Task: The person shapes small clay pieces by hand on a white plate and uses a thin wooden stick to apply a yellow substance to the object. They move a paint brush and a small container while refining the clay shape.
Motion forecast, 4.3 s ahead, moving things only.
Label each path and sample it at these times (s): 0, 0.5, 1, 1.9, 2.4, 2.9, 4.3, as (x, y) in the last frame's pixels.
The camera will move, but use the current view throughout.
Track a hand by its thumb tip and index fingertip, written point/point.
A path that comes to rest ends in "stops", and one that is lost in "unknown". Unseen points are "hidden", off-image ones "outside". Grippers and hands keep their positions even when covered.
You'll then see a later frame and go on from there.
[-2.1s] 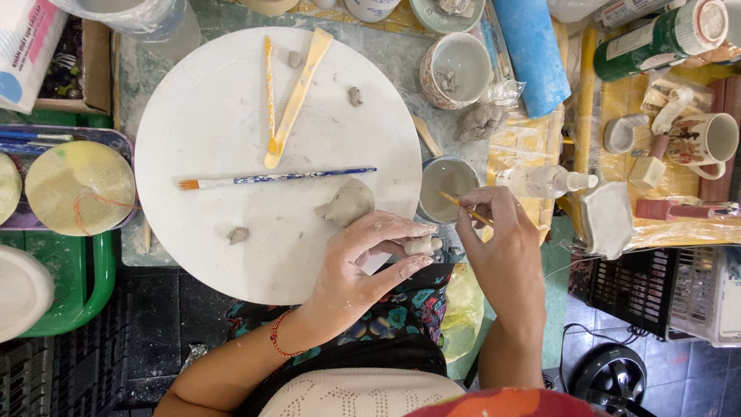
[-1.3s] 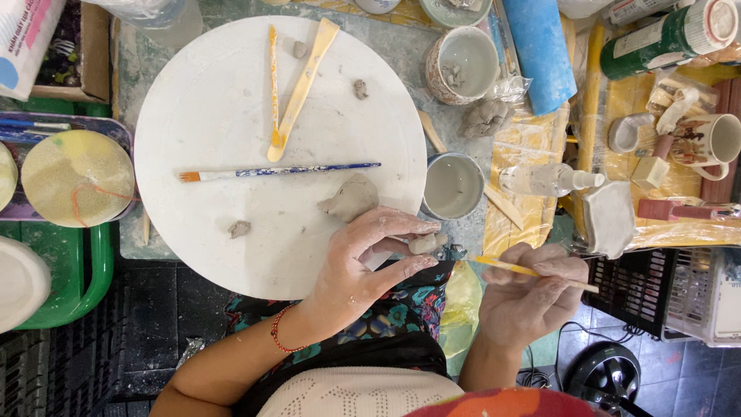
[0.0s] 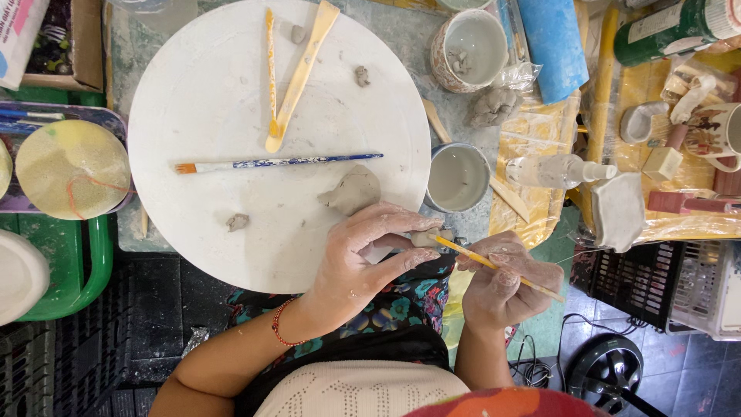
thin yellow-handled brush: (498, 268) (494, 272) (491, 273) (502, 258) (505, 266) (478, 295) (459, 296)
left hand: (423, 258)/(431, 224) (423, 254)/(430, 222) (424, 255)/(431, 222) (422, 254)/(430, 222) (422, 253)/(428, 223) (424, 251)/(420, 214) (417, 252)/(404, 192)
right hand: (508, 274)/(511, 257) (510, 281)/(514, 266) (496, 284)/(502, 264) (519, 268)/(518, 253) (523, 269)/(521, 256) (484, 316)/(497, 290) (465, 320)/(477, 300)

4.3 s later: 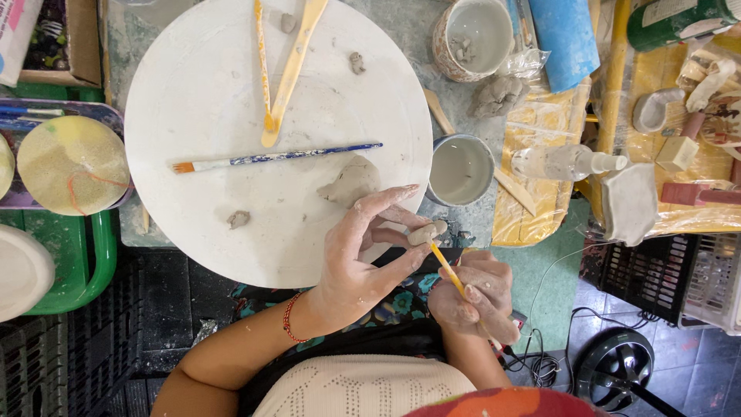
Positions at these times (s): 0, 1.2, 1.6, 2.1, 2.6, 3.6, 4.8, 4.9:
thin yellow-handled brush: (464, 294) (537, 278) (523, 259) (517, 263) (508, 273) (504, 286) (518, 281) (522, 284)
small knobbly clay figure: (426, 233) (448, 231) (472, 262) (458, 267) (457, 278) stops
left hand: (420, 249)/(406, 188) (439, 244)/(443, 207) (456, 269)/(466, 248) (452, 283)/(455, 243) (452, 293)/(453, 260) (452, 293)/(452, 258) (450, 286)/(455, 257) (451, 286)/(454, 258)
right hand: (470, 319)/(482, 299) (562, 287)/(553, 273) (548, 261)/(528, 256) (541, 260)/(521, 259) (527, 269)/(512, 268) (518, 286)/(510, 280) (540, 279)/(524, 272) (548, 282)/(529, 277)

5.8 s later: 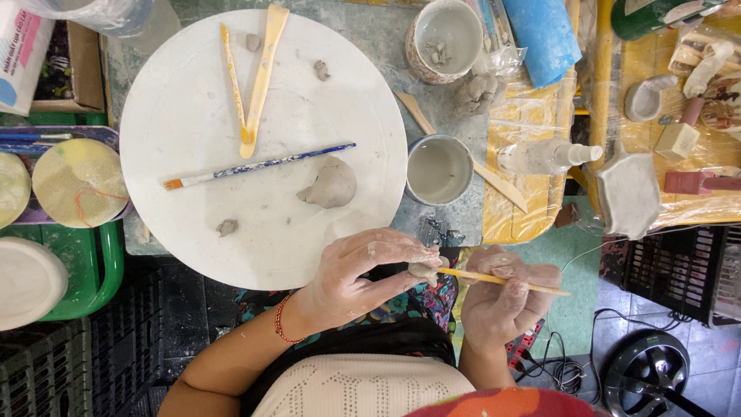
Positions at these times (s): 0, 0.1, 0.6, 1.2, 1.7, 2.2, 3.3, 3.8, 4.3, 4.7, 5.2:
thin yellow-handled brush: (502, 280) (502, 279) (485, 274) (501, 272) (477, 271) (482, 267) (478, 183) (468, 197) stops
small knobbly clay figure: (426, 270) (426, 267) (424, 264) (421, 251) (421, 237) (415, 230) (389, 240) (339, 275) (282, 266) (252, 258) (252, 258)
larger bird-shaped clay piece: (331, 184) (331, 184) (331, 184) (331, 184) (331, 184) (331, 184) (331, 184) (331, 184) (331, 184) (350, 199) (368, 196)
left hand: (424, 281)/(425, 252) (423, 278)/(422, 251) (419, 273)/(421, 244) (417, 267)/(415, 228) (410, 252)/(406, 203) (405, 245)/(397, 191) (378, 254)/(366, 190) (340, 302)/(314, 236) (300, 281)/(256, 240) (291, 279)/(233, 242) (265, 274)/(226, 268)
right hand: (521, 285)/(514, 274) (525, 283)/(514, 271) (499, 276)/(493, 265) (524, 275)/(521, 266) (489, 274)/(507, 268) (494, 268)/(509, 265) (444, 224)/(472, 188) (344, 286)/(366, 259) (325, 238)/(322, 207) (323, 219)/(320, 189) (353, 212)/(351, 194)

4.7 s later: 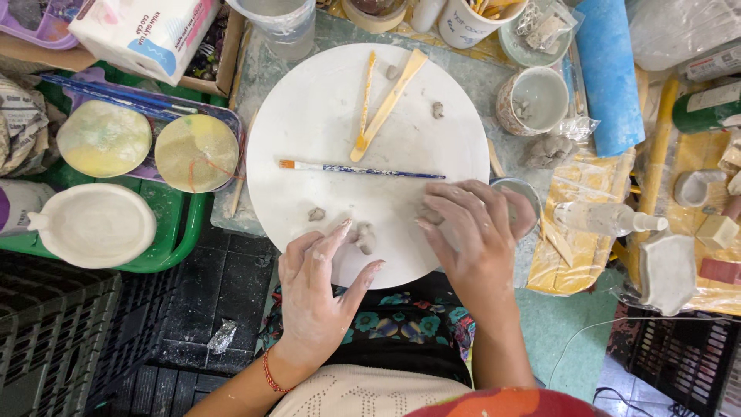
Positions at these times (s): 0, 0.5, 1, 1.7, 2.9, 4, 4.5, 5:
larger bird-shaped clay piece: (431, 211) (447, 212) (432, 207) (318, 119) (324, 105) stops
small clay lump: (438, 110) (438, 110) (438, 110) (447, 112) (435, 230) (466, 272) (478, 275) (484, 294)
left hand: (377, 268)/(344, 222) (364, 257)/(341, 242) (341, 254)/(311, 214) (329, 141)/(315, 96) (418, 244)/(435, 234) (458, 268)/(470, 267) (470, 268)/(486, 269) (478, 307)/(482, 299)
right hand: (420, 221)/(429, 194) (445, 221)/(451, 204) (447, 202)/(452, 191) (440, 131)/(451, 102) (429, 238)/(438, 237) (463, 284)/(488, 268) (494, 268)/(496, 268) (490, 312)/(495, 293)

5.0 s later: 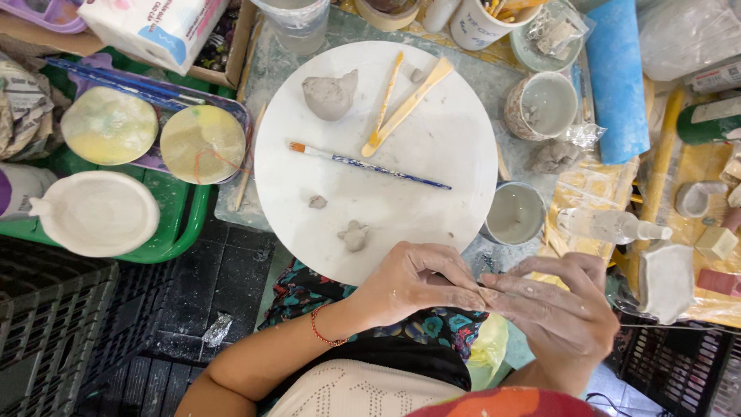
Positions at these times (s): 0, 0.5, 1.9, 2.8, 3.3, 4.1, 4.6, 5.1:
small clay lump: (480, 291) (482, 280) (483, 254) (509, 213) (517, 219) (499, 258) (496, 268) (494, 269)
left hand: (473, 303)/(478, 296) (468, 285)/(478, 282) (478, 270)/(479, 256) (472, 260)/(462, 193) (475, 259)/(465, 195) (464, 254)/(478, 201) (485, 283)/(493, 263) (485, 282)/(491, 270)
right hand: (486, 308)/(492, 289) (486, 292)/(492, 273) (481, 258)/(495, 249) (511, 220)/(516, 210) (516, 224)/(529, 212) (491, 251)/(521, 269) (471, 266)/(501, 268) (474, 278)/(500, 265)

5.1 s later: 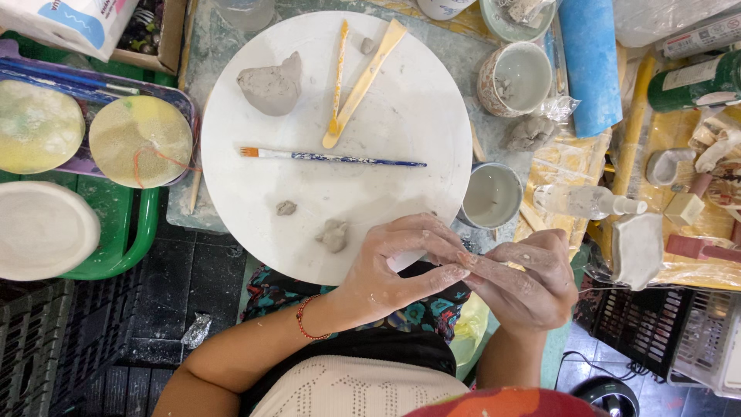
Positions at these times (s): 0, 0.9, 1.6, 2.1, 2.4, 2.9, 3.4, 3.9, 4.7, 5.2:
small clay lump: (467, 263) (465, 261) (470, 249) (469, 245) (469, 247) (476, 269) (479, 279) (478, 291) (486, 290) (482, 286)
left hand: (459, 276)/(465, 263) (454, 276)/(456, 263) (462, 267)/(466, 255) (458, 255)/(469, 245) (457, 258)/(471, 249) (463, 275)/(478, 268) (468, 293)/(479, 281) (469, 307)/(481, 286) (466, 296)/(478, 283) (465, 287)/(475, 274)
right hand: (448, 270)/(474, 256) (473, 266)/(477, 262) (455, 261)/(475, 246) (461, 253)/(480, 241) (468, 249)/(481, 241) (467, 293)/(485, 265) (478, 286)/(485, 269) (490, 311)/(487, 286) (507, 310)/(504, 295) (474, 292)/(494, 288)

